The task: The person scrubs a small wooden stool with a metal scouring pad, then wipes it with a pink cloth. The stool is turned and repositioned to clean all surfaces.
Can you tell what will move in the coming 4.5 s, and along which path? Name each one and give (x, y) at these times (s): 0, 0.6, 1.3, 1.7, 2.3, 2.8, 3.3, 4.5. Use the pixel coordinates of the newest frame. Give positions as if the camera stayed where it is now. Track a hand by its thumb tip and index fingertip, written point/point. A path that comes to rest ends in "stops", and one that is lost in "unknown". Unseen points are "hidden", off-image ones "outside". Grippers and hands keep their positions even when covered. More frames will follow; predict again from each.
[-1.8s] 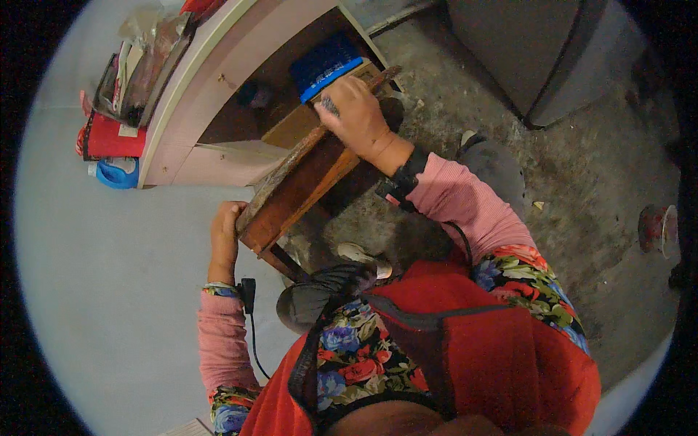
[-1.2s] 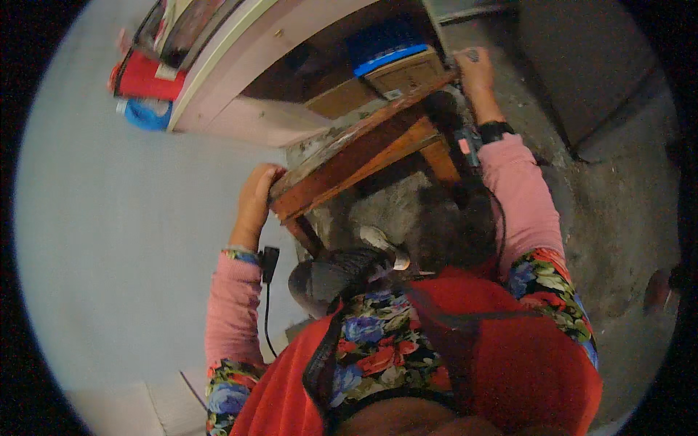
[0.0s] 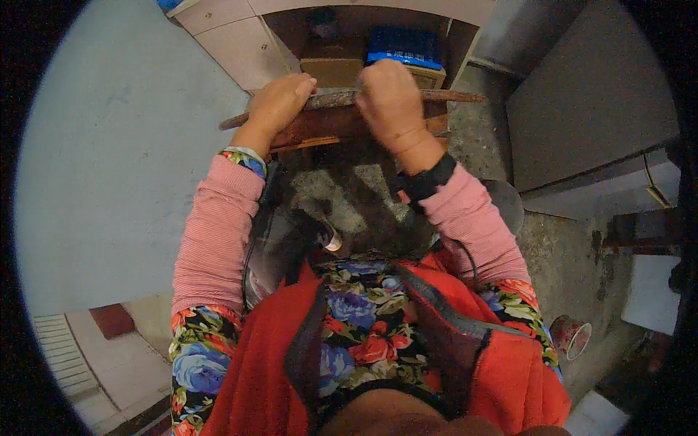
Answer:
small round-top wooden stool: (338, 120) (324, 126) (331, 138) (305, 138) (329, 98) (329, 105) (323, 105) (309, 94)
metal scouring pad: (362, 87) (408, 75) (397, 89) (414, 75) (455, 51) (436, 38) (430, 39) (291, 33)
left hand: (311, 81)/(309, 89) (222, 145)/(231, 150) (240, 161)/(265, 162) (231, 172)/(255, 169) (238, 134)/(266, 137) (232, 135)/(251, 142) (238, 136)/(254, 141) (289, 72)/(284, 57)
right hand: (363, 86)/(369, 74) (389, 73)/(402, 66) (382, 84)/(396, 79) (398, 69)/(412, 63) (434, 45)/(450, 43) (419, 32)/(435, 30) (415, 34)/(429, 31) (294, 32)/(297, 29)

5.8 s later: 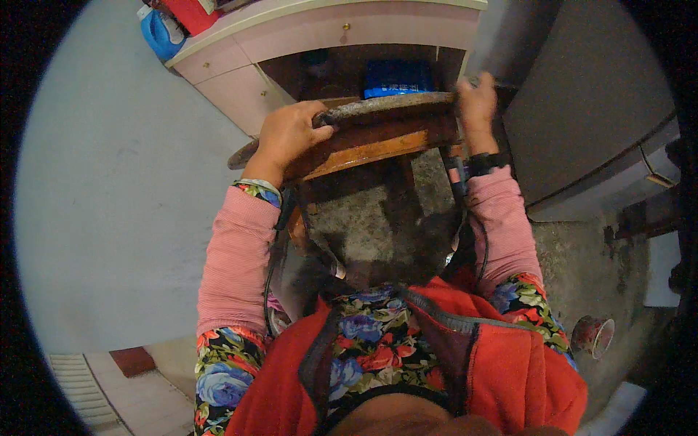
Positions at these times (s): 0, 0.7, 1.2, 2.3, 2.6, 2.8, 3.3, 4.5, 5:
small round-top wooden stool: (365, 133) (365, 136) (359, 133) (362, 130) (352, 140) (358, 138) (364, 137) stops
metal scouring pad: (472, 84) (397, 73) (391, 64) (465, 82) (353, 80) (361, 82) (359, 80) (414, 72) (454, 82)
left hand: (328, 130)/(322, 114) (326, 129)/(319, 112) (318, 130)/(313, 112) (334, 122)/(324, 108) (326, 129)/(319, 112) (329, 132)/(315, 118) (275, 153)/(259, 147) (363, 128)/(358, 110) (359, 131)/(357, 110)
right hand: (451, 77)/(461, 71) (410, 72)/(417, 61) (391, 75)/(401, 67) (448, 76)/(459, 73) (352, 87)/(360, 75) (360, 88)/(370, 76) (357, 89)/(367, 76) (405, 73)/(415, 66) (443, 80)/(452, 74)

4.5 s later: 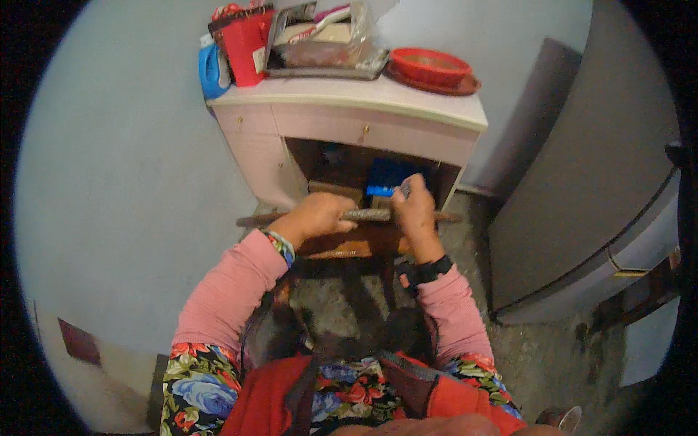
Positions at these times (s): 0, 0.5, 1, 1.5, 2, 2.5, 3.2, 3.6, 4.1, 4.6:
small round-top wooden stool: (354, 234) (354, 237) (366, 234) (375, 236) (371, 235) (373, 228) (355, 220) (361, 222) stops
metal scouring pad: (406, 190) (438, 203) (416, 195) (464, 205) (452, 221) (455, 208) (389, 184) (412, 184) (432, 172) (415, 165)
left hand: (352, 227)/(352, 211) (348, 229)/(351, 211) (329, 228)/(344, 210) (318, 231)/(335, 212) (318, 230)/(332, 212) (333, 222)/(342, 204) (338, 209)/(342, 191) stops
right hand: (398, 189)/(408, 185) (429, 200)/(439, 196) (407, 195)/(419, 191) (457, 202)/(465, 199) (457, 206)/(458, 208) (449, 196)/(452, 198) (390, 185)/(392, 183) (400, 181)/(405, 177) (429, 163)/(438, 160) (416, 159)/(421, 163)

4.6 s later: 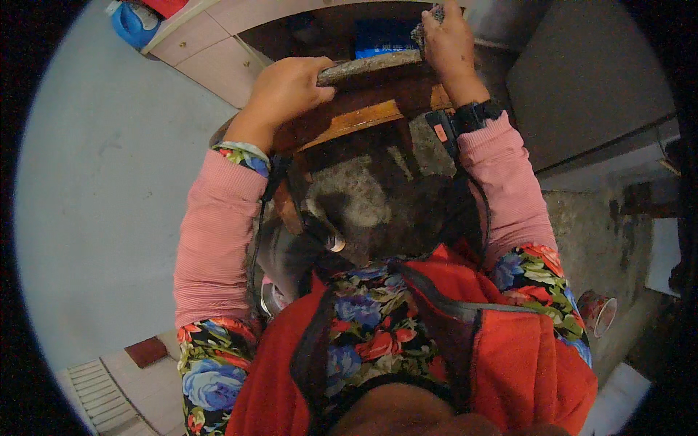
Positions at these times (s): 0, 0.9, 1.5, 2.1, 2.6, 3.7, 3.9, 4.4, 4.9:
small round-top wooden stool: (360, 104) (365, 106) (366, 110) (369, 106) (363, 106) (338, 101) (285, 100) (283, 91) (277, 79)
metal scouring pad: (428, 24) (445, 30) (402, 31) (429, 23) (433, 29) (445, 51) (359, 31) (361, 30) (352, 9)
left hand: (328, 93)/(331, 68) (331, 101)/(332, 78) (337, 102)/(338, 80) (335, 102)/(337, 81) (337, 100)/(337, 77) (359, 62)/(347, 21) (383, 51)/(362, 2) (361, 52)/(369, 37) (349, 25)/(350, 21)
right hand: (427, 17)/(436, 22) (435, 30)/(446, 31) (413, 29)/(425, 26) (423, 26)/(434, 22) (421, 24)/(434, 23) (448, 16)/(448, 20) outside (388, 45)/(391, 29) (385, 43)/(392, 27)

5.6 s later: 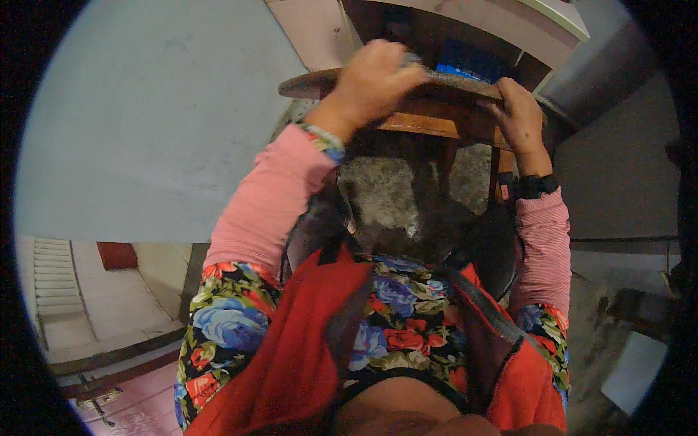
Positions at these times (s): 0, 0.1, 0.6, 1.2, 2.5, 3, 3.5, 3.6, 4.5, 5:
small round-top wooden stool: (420, 111) (403, 105) (412, 104) (406, 105) (422, 80) (427, 90) (425, 96) (434, 95) (431, 96) (433, 101)
metal scouring pad: (410, 60) (350, 59) (359, 52) (360, 52) (514, 108) (427, 106) (457, 116) (511, 127) (511, 138) (586, 121)
left hand: (405, 83)/(412, 78) (357, 70)/(357, 64) (371, 49)/(361, 48) (370, 49)/(361, 46) (387, 39)/(384, 6) (391, 38)/(377, 43) (397, 34)/(376, 41) (396, 32)/(376, 41) (392, 34)/(370, 39) (382, 36)/(360, 47)
right hand: (485, 104)/(498, 95) (484, 102)/(497, 92) (442, 74)/(449, 75) (439, 72)/(438, 70) (504, 106)/(523, 100) (436, 120)/(432, 111) (466, 136)/(463, 121) (502, 135)/(501, 121) (504, 151)/(510, 138) (570, 108)/(578, 111)

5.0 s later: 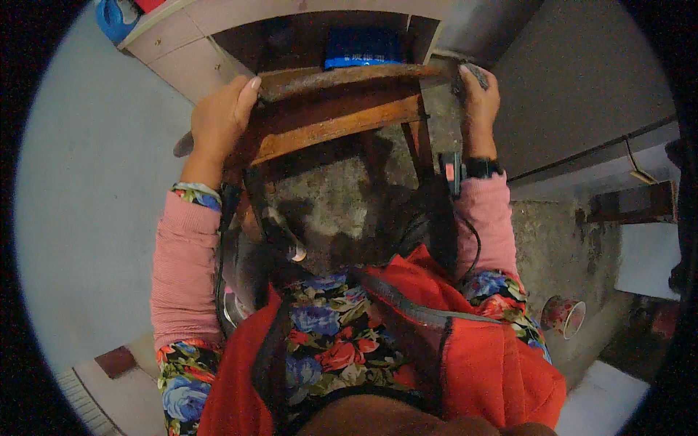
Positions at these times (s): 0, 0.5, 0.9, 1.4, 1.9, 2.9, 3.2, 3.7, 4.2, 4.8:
small round-top wooden stool: (322, 114) (327, 110) (315, 120) (324, 111) (332, 114) (335, 132) (336, 136) (341, 120) (344, 117) (351, 118)
metal scouring pad: (474, 76) (394, 47) (339, 69) (420, 57) (459, 50) (404, 64) (396, 67) (429, 51) (438, 49) (449, 74)
left hand: (257, 82)/(245, 94) (252, 84)/(249, 93) (255, 81)/(251, 93) (274, 83)/(262, 92) (300, 114)/(296, 87) (303, 130)/(301, 105) (301, 136)/(298, 110) (298, 121)/(295, 97) (294, 119)/(294, 98) (278, 129)/(279, 104)
right hand: (453, 71)/(465, 69) (382, 48)/(401, 50) (347, 56)/(371, 51) (408, 30)/(422, 35) (434, 34)/(451, 40) (408, 55)/(425, 50) (405, 57)/(422, 52) (406, 46)/(421, 47) (425, 43)/(437, 47) (446, 60)/(447, 64)

